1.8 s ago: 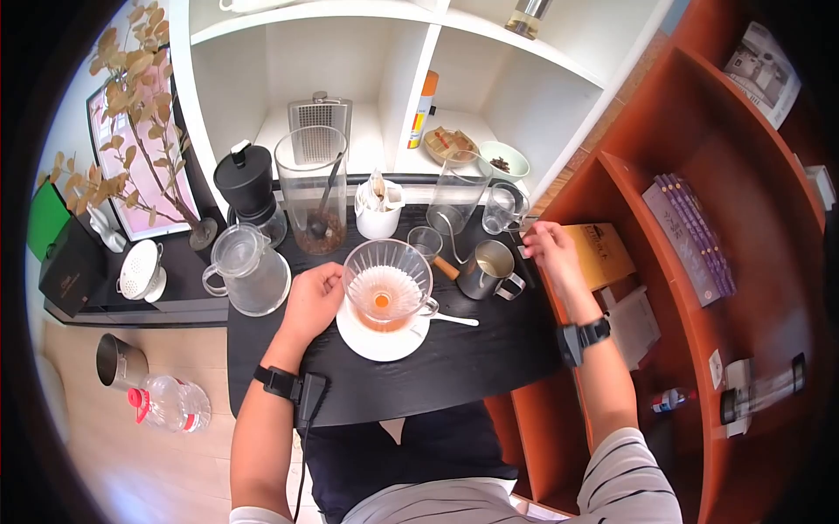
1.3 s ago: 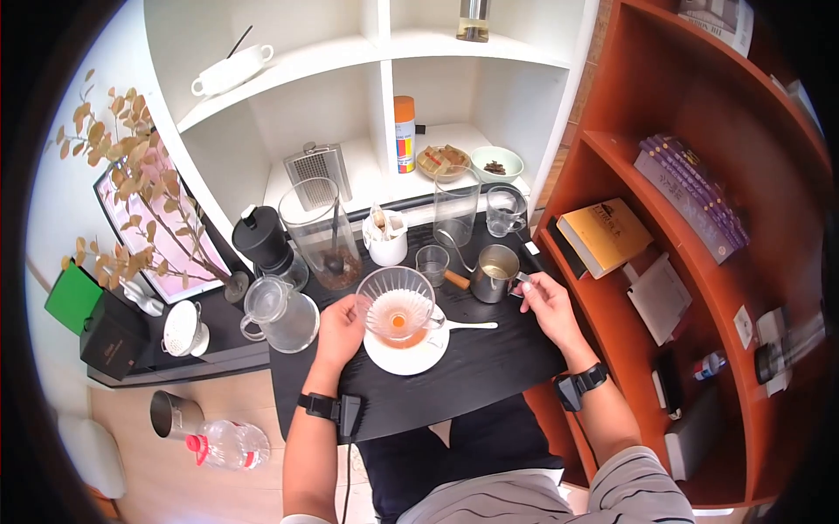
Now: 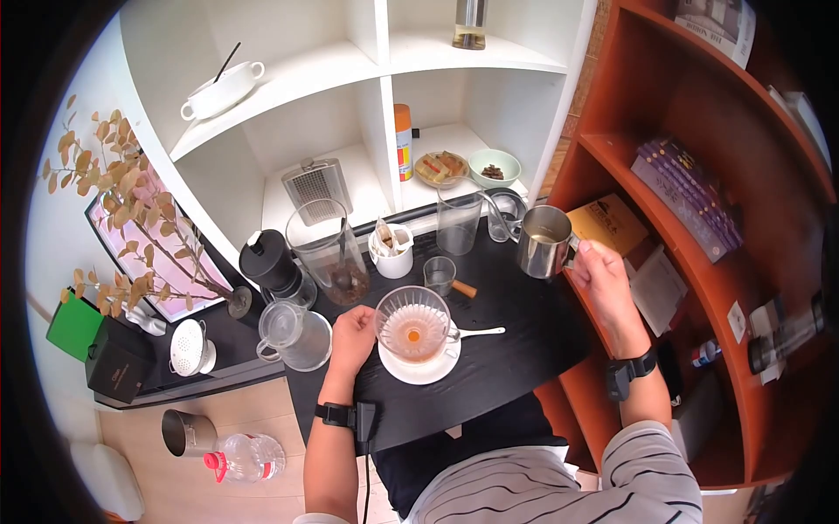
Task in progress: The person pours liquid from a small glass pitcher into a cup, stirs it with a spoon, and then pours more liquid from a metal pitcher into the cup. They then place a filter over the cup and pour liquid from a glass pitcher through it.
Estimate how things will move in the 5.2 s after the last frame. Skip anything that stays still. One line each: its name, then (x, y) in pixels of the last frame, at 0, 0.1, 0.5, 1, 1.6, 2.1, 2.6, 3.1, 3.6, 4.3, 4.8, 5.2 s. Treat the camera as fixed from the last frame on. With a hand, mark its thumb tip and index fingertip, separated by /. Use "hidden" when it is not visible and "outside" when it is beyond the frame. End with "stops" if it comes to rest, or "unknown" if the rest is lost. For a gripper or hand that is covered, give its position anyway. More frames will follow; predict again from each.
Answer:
stainless steel gooseneck pitcher: (544, 242) (546, 234) (552, 210) (551, 195) (558, 180) (562, 174) (561, 169) (564, 167) (572, 168) (543, 178) stops
right hand: (582, 238)/(585, 270) (584, 226)/(589, 259) (593, 191)/(602, 225) (588, 167)/(601, 197) (597, 146)/(609, 176) (599, 138)/(616, 170) (597, 131)/(612, 164) (599, 129)/(612, 161) (609, 132)/(628, 164) (572, 141)/(584, 170) (561, 137)/(569, 169) (562, 147)/(579, 176)

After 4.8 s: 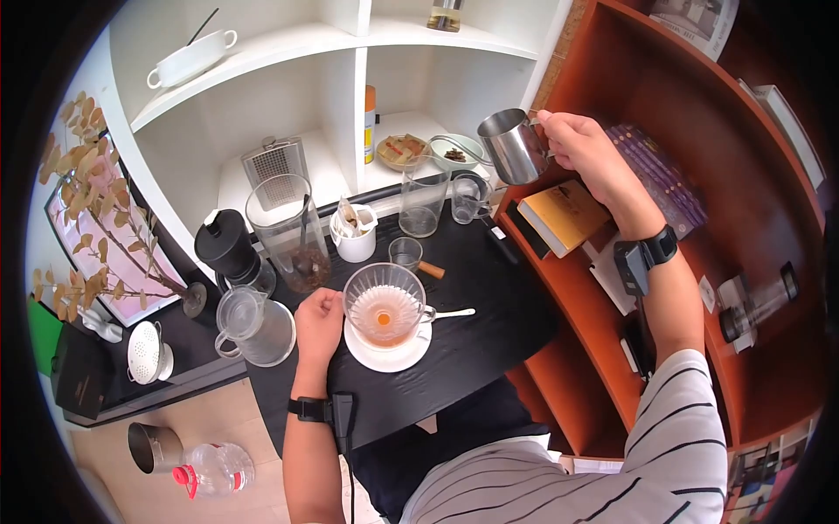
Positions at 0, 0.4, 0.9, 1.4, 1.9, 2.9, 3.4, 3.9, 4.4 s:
stainless steel gooseneck pitcher: (513, 147) (512, 153) (517, 168) (510, 162) (506, 162) (507, 156) (504, 153) stops
right hand: (540, 110)/(546, 141) (540, 120)/(555, 148) (540, 135)/(555, 163) (529, 130)/(542, 155) (522, 131)/(527, 154) (528, 124)/(537, 150) (522, 120)/(530, 143) (518, 122)/(518, 141) (517, 118)/(521, 138)

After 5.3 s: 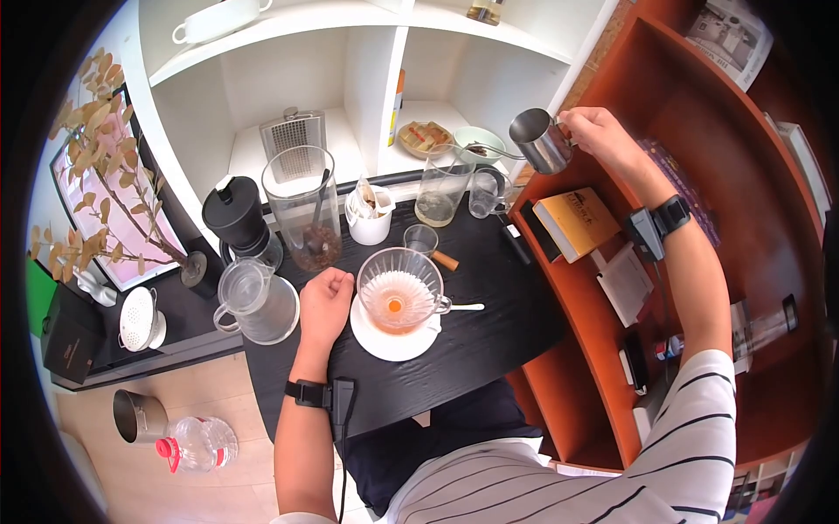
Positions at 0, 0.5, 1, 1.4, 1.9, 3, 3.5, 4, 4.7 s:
right hand: (562, 114)/(559, 132) (559, 114)/(566, 134) (559, 110)/(572, 132) (561, 116)/(563, 135) (569, 115)/(586, 139) (564, 109)/(579, 133) (550, 106)/(565, 126) (555, 108)/(573, 131) (555, 107)/(574, 130)

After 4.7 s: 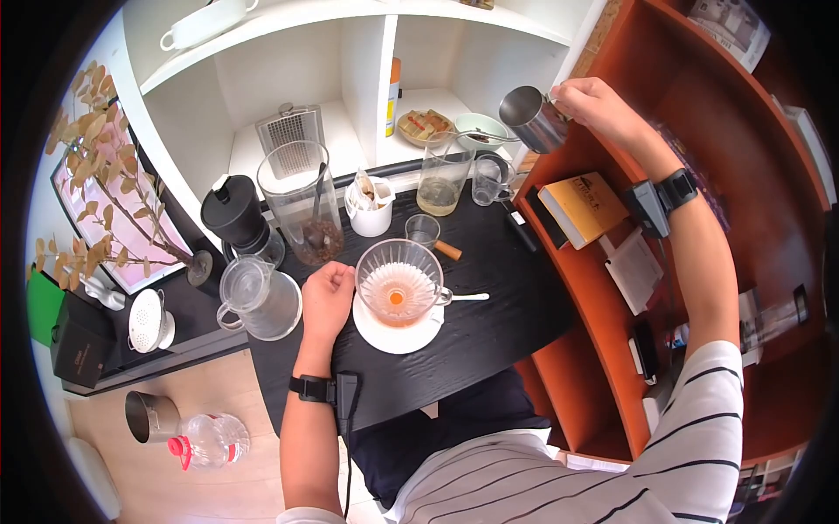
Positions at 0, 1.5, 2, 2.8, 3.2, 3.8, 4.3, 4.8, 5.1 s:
stainless steel gooseneck pitcher: (534, 119) (538, 122) (522, 117) (520, 124) (544, 138) (511, 259) (494, 255) stops
left hand: (351, 269)/(352, 275) (351, 269)/(352, 276) (351, 269)/(352, 276) (350, 269)/(352, 276) (351, 269)/(351, 276) (352, 268)/(352, 276) (349, 272)/(350, 278) (348, 280)/(351, 290) (350, 299)/(353, 294)
right hand: (555, 89)/(575, 112) (552, 93)/(556, 113) (531, 90)/(537, 106) (531, 104)/(545, 113) (570, 120)/(572, 145) (544, 265)/(538, 287) (524, 265)/(513, 286) (521, 274)/(513, 283) (521, 272)/(510, 277)

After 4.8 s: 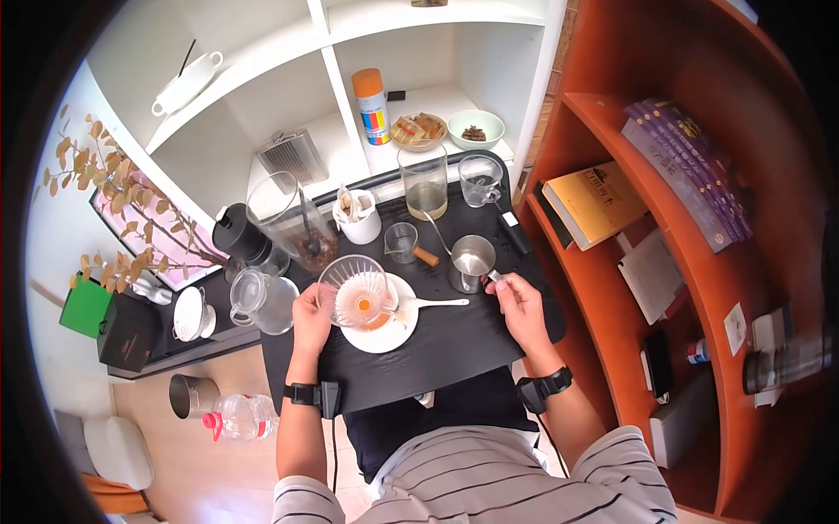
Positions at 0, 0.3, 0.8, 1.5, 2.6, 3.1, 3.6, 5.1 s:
clear ribbed cone filter dripper: (355, 292) (355, 292) (355, 292) (355, 292) (422, 191) (444, 144) (417, 139) (418, 137)
left hand: (333, 287)/(337, 295) (334, 303)/(339, 299) stops
right hand: (496, 282)/(491, 290) (496, 280)/(488, 284) (509, 274)/(509, 276) (401, 324)/(401, 296) (468, 217)/(458, 219) (479, 154)/(473, 161) (449, 141)/(442, 151) (488, 269)/(495, 270)

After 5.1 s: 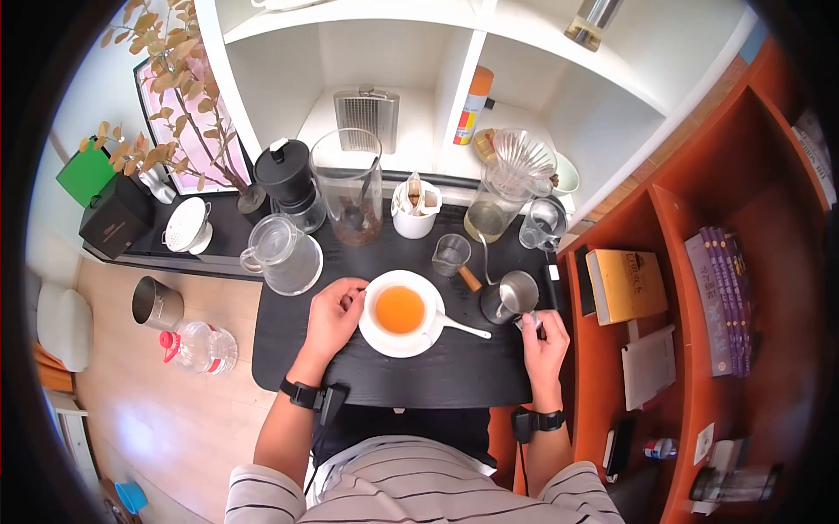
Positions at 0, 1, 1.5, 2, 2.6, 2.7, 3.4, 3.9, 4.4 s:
white ceramic cup: (400, 308) (400, 308) (400, 308) (400, 308) (401, 308) (401, 308) (460, 303) (580, 287) (571, 280)
right hand: (525, 316)/(531, 319) (530, 315)/(535, 309) (542, 323)/(548, 322) (431, 356)/(444, 340) (424, 340)/(416, 343) (423, 340)/(416, 345) (497, 332)/(486, 341) (608, 311)/(596, 324) (598, 298)/(591, 314)

